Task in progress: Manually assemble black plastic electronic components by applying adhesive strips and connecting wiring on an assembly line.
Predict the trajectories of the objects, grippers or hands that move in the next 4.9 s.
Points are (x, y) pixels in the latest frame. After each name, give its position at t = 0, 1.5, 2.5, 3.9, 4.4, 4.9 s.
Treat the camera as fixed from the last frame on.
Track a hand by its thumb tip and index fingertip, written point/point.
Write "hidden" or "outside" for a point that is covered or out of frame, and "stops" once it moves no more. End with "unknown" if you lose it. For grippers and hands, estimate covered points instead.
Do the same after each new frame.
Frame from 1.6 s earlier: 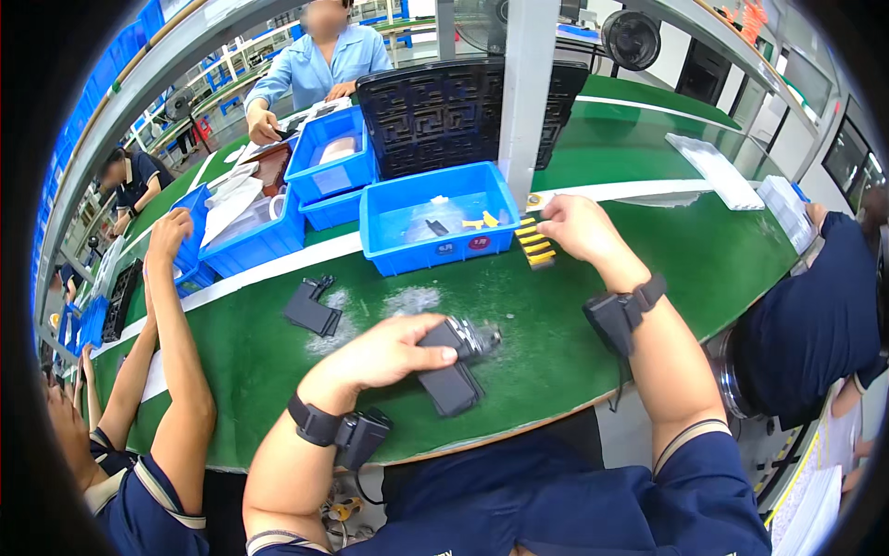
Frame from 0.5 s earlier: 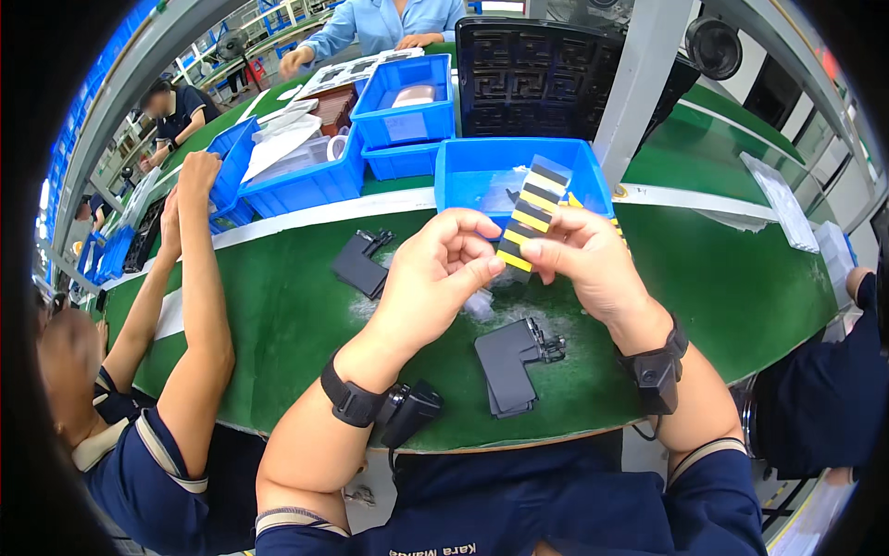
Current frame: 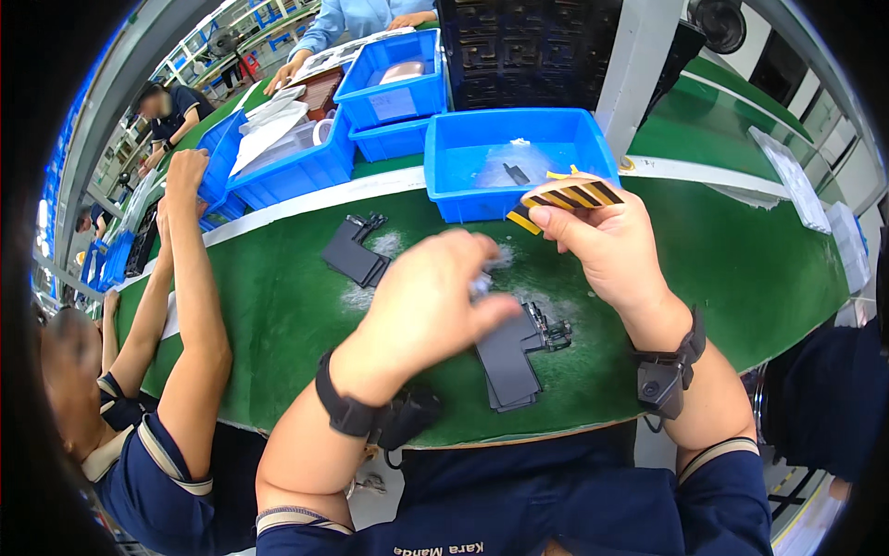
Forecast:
yellow and black adhesive strip sheet: (567, 199) (531, 238) (553, 260) (582, 188) (556, 164) (545, 183)
black L-shaped electronic component: (508, 359) (511, 305) (504, 286) (497, 287) (498, 293) (450, 273)
left hand: (497, 314)/(487, 257) (502, 277)/(497, 251) (496, 269)/(486, 226) (485, 253)/(486, 236) (482, 254)/(487, 242) unknown
right hand: (535, 210)/(531, 199) (524, 250)/(531, 237) (523, 265)/(525, 246) (591, 184)/(582, 157) (542, 226)/(529, 178) (529, 222)/(522, 216)

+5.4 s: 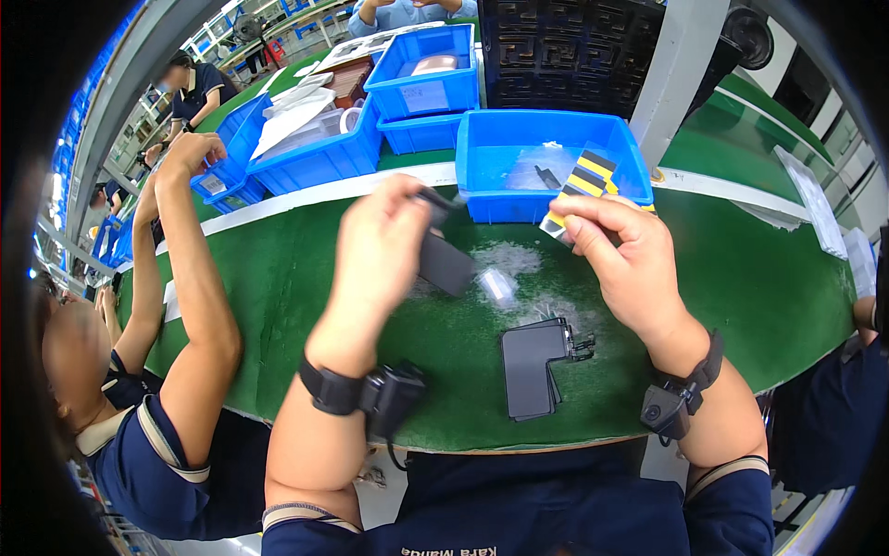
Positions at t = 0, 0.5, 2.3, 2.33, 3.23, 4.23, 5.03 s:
yellow and black adhesive strip sheet: (583, 186) (555, 213) (577, 240) (576, 240) (603, 226) (590, 222) (589, 194)
black L-shaped electronic component: (438, 254) (373, 246) stops
black L-shaped electronic component: (529, 361) (529, 361) (536, 316) (536, 316) (526, 309) (528, 287) (511, 302)
left hand: (417, 208)/(424, 199) (518, 255)/(517, 221) (531, 276)/(530, 262) (530, 277)/(528, 262) (516, 273)/(519, 250) (519, 260)/(520, 231) (493, 243)/(504, 241)
right hand: (571, 224)/(557, 207) (550, 250)/(562, 163) (557, 256)/(554, 235) (556, 255)/(555, 236) (577, 246)/(583, 234) (567, 241)/(565, 218) (589, 216)/(580, 172)

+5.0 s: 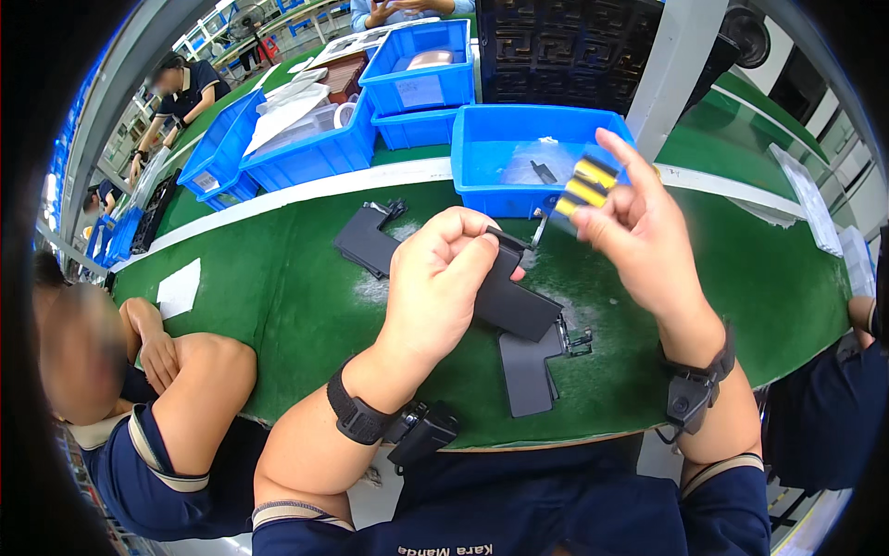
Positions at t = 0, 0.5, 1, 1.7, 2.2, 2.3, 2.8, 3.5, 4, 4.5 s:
yellow and black adhesive strip sheet: (586, 189) (586, 191) (579, 198) (557, 237) (580, 209) (574, 225) (567, 226) (562, 238) stops
black L-shaped electronic component: (508, 296) (518, 296) (519, 296) (367, 235) stops
black L-shaped electronic component: (525, 367) (525, 367) (525, 367) (525, 367) (525, 367) (525, 367) (546, 359) (532, 314) stops
left hand: (490, 237)/(501, 236) (499, 241)/(507, 239) (499, 239)/(507, 241) (511, 259)/(513, 220) (510, 309)/(515, 265) (533, 381)/(548, 299) (552, 364)/(562, 313) (530, 279)/(530, 256) stops
right hand: (586, 211)/(577, 166) (560, 227)/(549, 209) (559, 232)/(546, 223) (544, 250)/(546, 210) (565, 225)/(564, 202) (560, 234)/(558, 212) (565, 230)/(556, 216) (554, 246)/(548, 233) (553, 248)/(545, 233) (545, 256)/(549, 233)

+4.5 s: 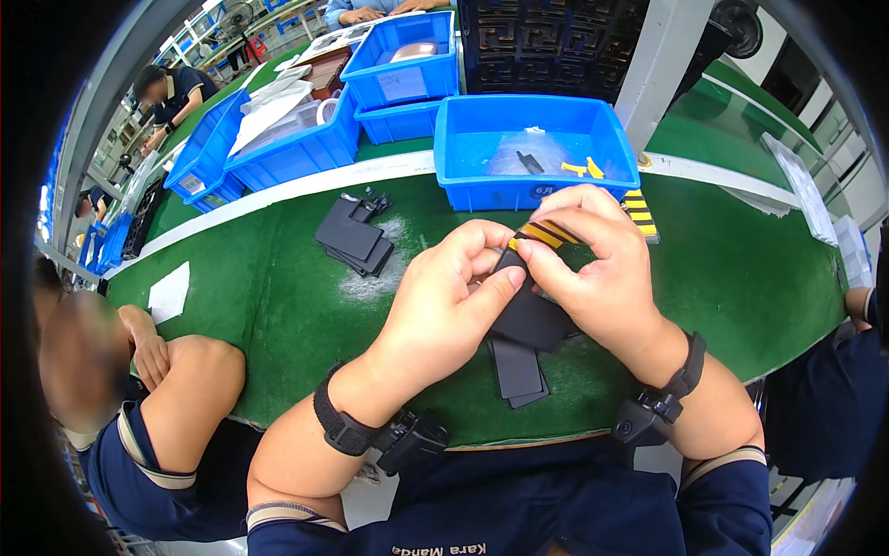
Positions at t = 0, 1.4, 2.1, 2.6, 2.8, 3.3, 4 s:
yellow and black adhesive strip sheet: (546, 234) (569, 202) (602, 161) (563, 180) (551, 191) (532, 219) (526, 236)
black L-shaped electronic component: (521, 309) (516, 281) (503, 289) (508, 291) (506, 290) (448, 267) (346, 233)
left hand: (516, 272)/(516, 251) (502, 245)/(510, 217) (479, 231)/(492, 226) (485, 233)/(498, 230) (484, 234)/(499, 230) (420, 197)/(433, 200) (501, 245)/(501, 219)
right hand: (532, 249)/(535, 225) (556, 223)/(556, 206) (600, 168)/(597, 158) (549, 216)/(541, 196) (542, 218)/(533, 204) (545, 221)/(529, 203) (533, 233)/(529, 218)

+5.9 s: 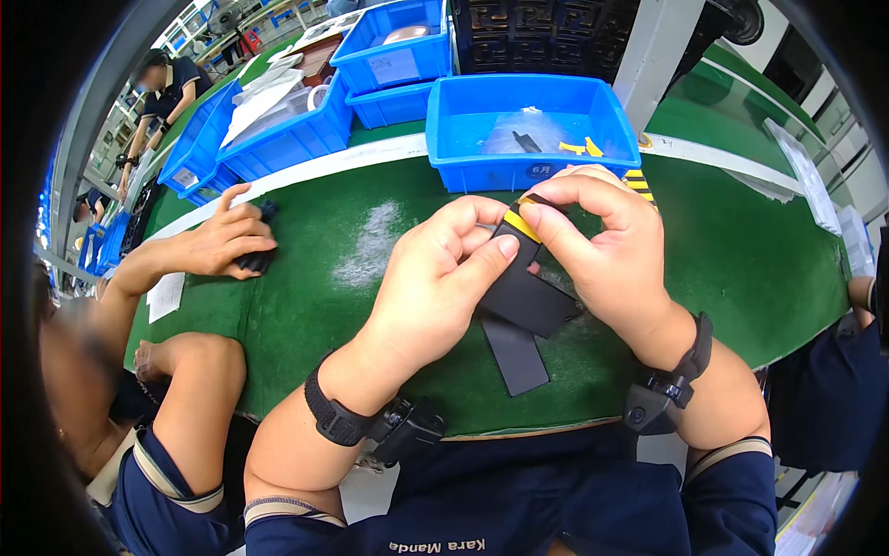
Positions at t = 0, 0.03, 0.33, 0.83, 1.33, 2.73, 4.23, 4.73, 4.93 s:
yellow and black adhesive strip sheet: (532, 207) (531, 207) (534, 209) (528, 202) (552, 179) (541, 197) (533, 205) (512, 225) (512, 231)
black L-shaped electronic component: (520, 288) (519, 288) (520, 288) (516, 280) (515, 273) (514, 259) (502, 270) (378, 250) (340, 244)
left hand: (510, 241)/(515, 225) (509, 242)/(515, 224) (511, 240)/(515, 226) (506, 243)/(505, 214) (502, 236)/(501, 208) (503, 231)/(505, 200) (475, 210)/(489, 211) (439, 208)/(441, 180) (489, 234)/(493, 204)
right hand: (531, 211)/(534, 196) (531, 211)/(534, 196) (531, 214)/(535, 199) (538, 225)/(539, 204) (562, 201)/(568, 191) (543, 208)/(550, 196) (545, 194)/(534, 193) (524, 218)/(514, 199) (522, 224)/(518, 213)

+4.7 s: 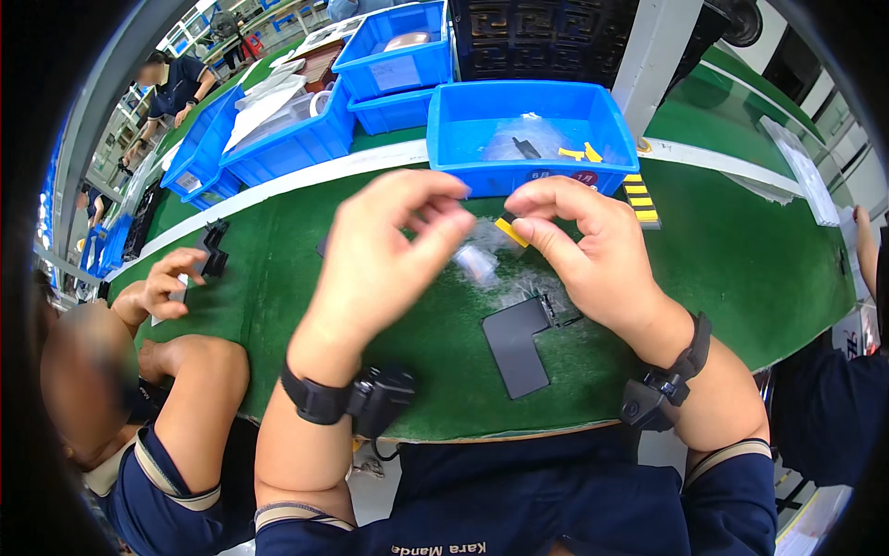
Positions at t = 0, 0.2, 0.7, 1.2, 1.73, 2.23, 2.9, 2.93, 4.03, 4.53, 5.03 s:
yellow and black adhesive strip sheet: (514, 231) (514, 237) (521, 207) (529, 224) (526, 235) (524, 237) (512, 229) (511, 229) (504, 212) (502, 208) (512, 225)
black L-shaped electronic component: (383, 254) (346, 249) stops
black L-shaped electronic component: (514, 341) (514, 341) (514, 341) (526, 318) (520, 295) (517, 297) (517, 289) (515, 288) (511, 264) (514, 265) (517, 269)
left hand: (443, 213)/(445, 186) (491, 239)/(495, 210) (526, 347)/(528, 286) (527, 282)/(523, 271) (510, 254)/(510, 234) (512, 254)/(513, 232) (509, 257)/(512, 236) (505, 254)/(509, 232) (495, 236)/(490, 206) (496, 231)/(504, 200) (507, 251)/(501, 220)
right hand: (526, 224)/(516, 205) (524, 229)/(520, 219) (540, 209)/(539, 199) (541, 217)/(534, 202) (538, 222)/(530, 211) (533, 224)/(528, 211) (536, 235)/(537, 223) (536, 235)/(538, 223) (539, 235)/(538, 227) (552, 208)/(552, 199) (543, 235)/(547, 234)

